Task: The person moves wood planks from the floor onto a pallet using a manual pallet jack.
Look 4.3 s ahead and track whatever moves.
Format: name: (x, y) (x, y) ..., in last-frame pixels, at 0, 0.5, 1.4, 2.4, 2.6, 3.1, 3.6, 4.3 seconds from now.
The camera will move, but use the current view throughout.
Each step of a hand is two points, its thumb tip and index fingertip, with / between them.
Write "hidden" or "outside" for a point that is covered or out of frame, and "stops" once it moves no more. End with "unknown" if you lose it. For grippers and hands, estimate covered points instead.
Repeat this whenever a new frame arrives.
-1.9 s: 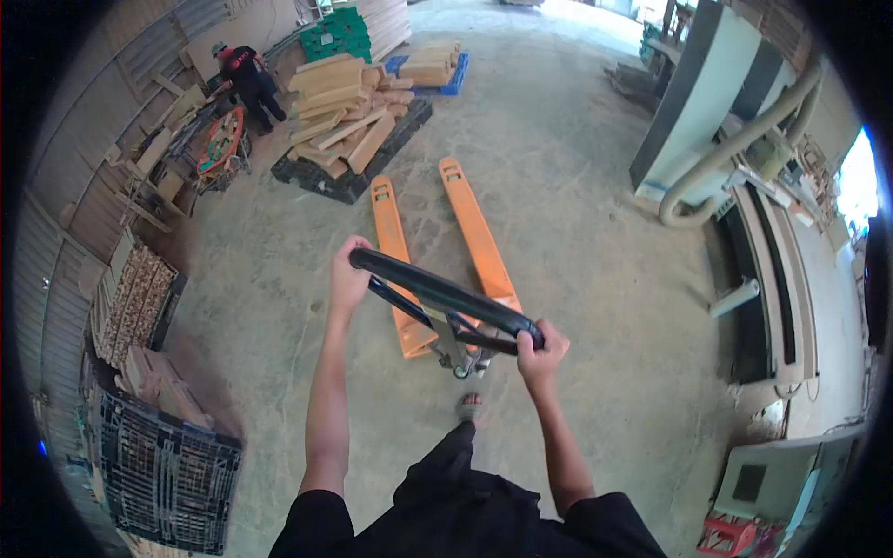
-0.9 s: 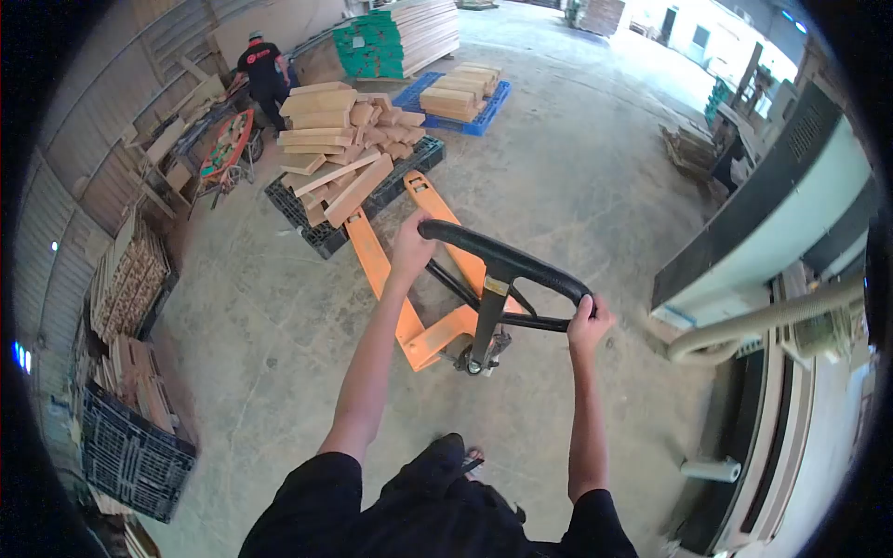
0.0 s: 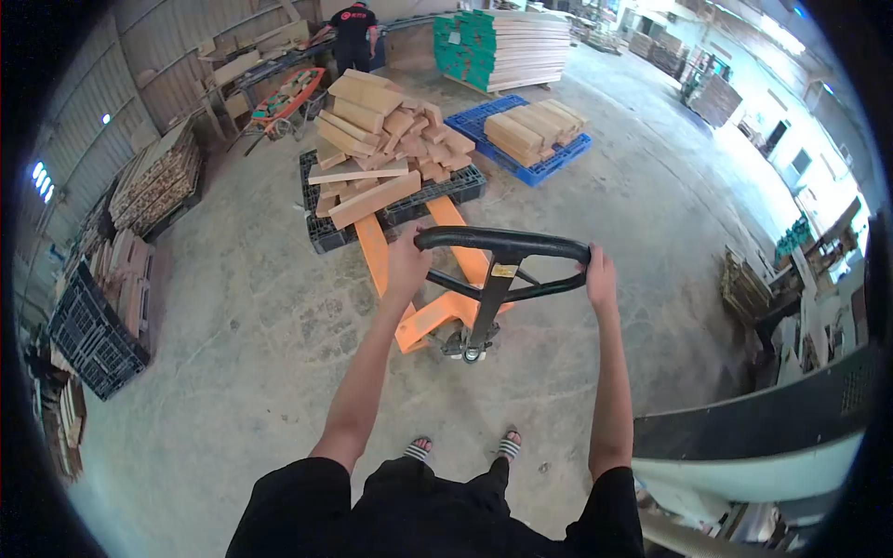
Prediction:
orange pallet jack with black handle: (452, 308) (497, 195) (502, 140) (455, 97) (443, 102) (429, 126) (452, 134) (489, 166)
left hand: (427, 247)/(426, 232) (465, 205)/(462, 209) (454, 161)/(445, 151) (399, 101)/(408, 117) (397, 94)/(398, 114) (384, 81)/(379, 95) (410, 111)/(407, 127) (453, 160)/(447, 176)
right hand: (596, 249)/(585, 255) (577, 170)/(574, 176) (552, 129)/(545, 141) (484, 95)/(487, 101) (470, 83)/(471, 91) (453, 77)/(454, 84) (486, 105)/(487, 113) (516, 150)/(521, 163)

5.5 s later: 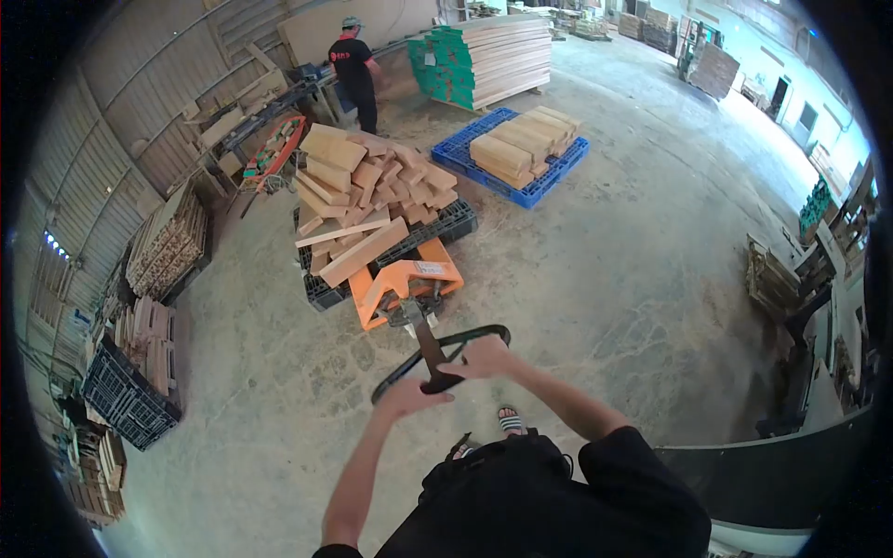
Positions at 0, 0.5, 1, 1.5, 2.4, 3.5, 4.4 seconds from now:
orange pallet jack with black handle: (410, 286) (404, 281) (416, 283) (398, 284) (357, 325) (394, 269) (389, 266)
left hand: (444, 395)/(424, 400) (441, 410)/(426, 403) (417, 376)/(406, 367) (467, 451)/(458, 445) (460, 456)/(454, 449) (466, 442)/(455, 429) (448, 413)/(434, 405)
right hand: (447, 372)/(478, 365) (476, 387)/(483, 378) (457, 353)/(461, 340) (497, 428)/(499, 421) (489, 435)/(491, 419) (495, 428)/(493, 416) (469, 402)/(473, 389)

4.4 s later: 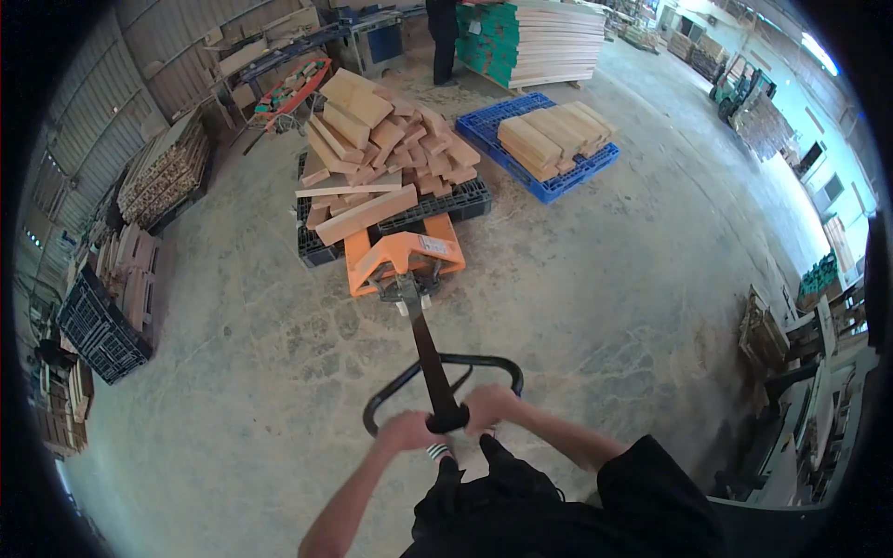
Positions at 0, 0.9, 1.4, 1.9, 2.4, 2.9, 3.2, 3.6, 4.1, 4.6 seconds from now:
orange pallet jack with black handle: (405, 261) (409, 275) (415, 258) (429, 262) (492, 306) (422, 271) (400, 286) (398, 280) (396, 271) (391, 299)
left hand: (447, 443)/(430, 427) (411, 372)/(391, 372) (453, 451)/(428, 441) (460, 462)/(445, 451) (415, 377)/(399, 379) (422, 391)/(400, 381) (416, 395)/(396, 385) (444, 446)/(426, 438) (443, 448)/(427, 440) (416, 395)/(398, 387)
right hand: (472, 435)/(476, 418) (444, 368)/(457, 361) (476, 440)/(484, 423) (487, 453)/(488, 440) (460, 373)/(470, 360) (459, 382)/(462, 365) (456, 387)/(468, 373) (471, 436)/(479, 419) (473, 438)/(480, 422) (452, 387)/(461, 369)

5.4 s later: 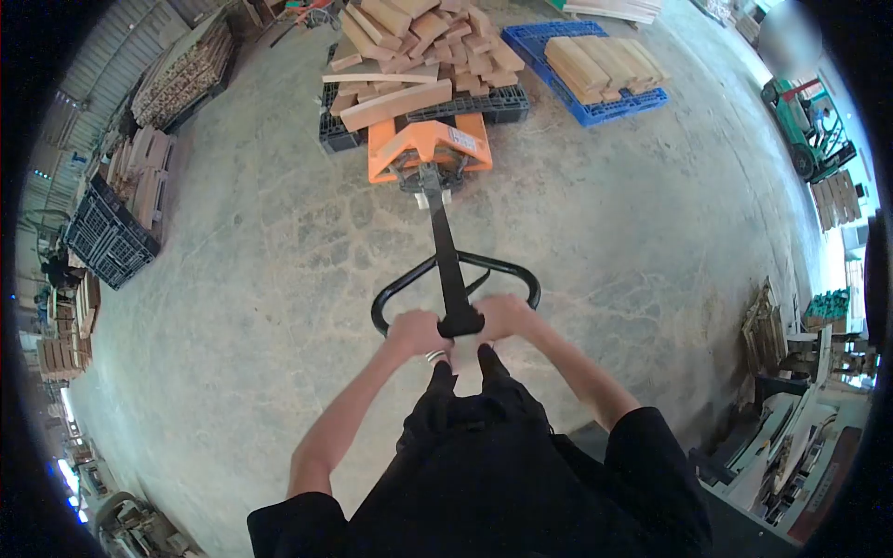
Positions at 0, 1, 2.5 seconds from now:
orange pallet jack with black handle: (428, 151) (450, 143) (398, 154)
left hand: (449, 345)/(431, 334) (468, 375)/(446, 363) (448, 369)/(437, 363)
right hand: (480, 338)/(484, 319) (493, 368)/(499, 360) (470, 367)/(485, 347)

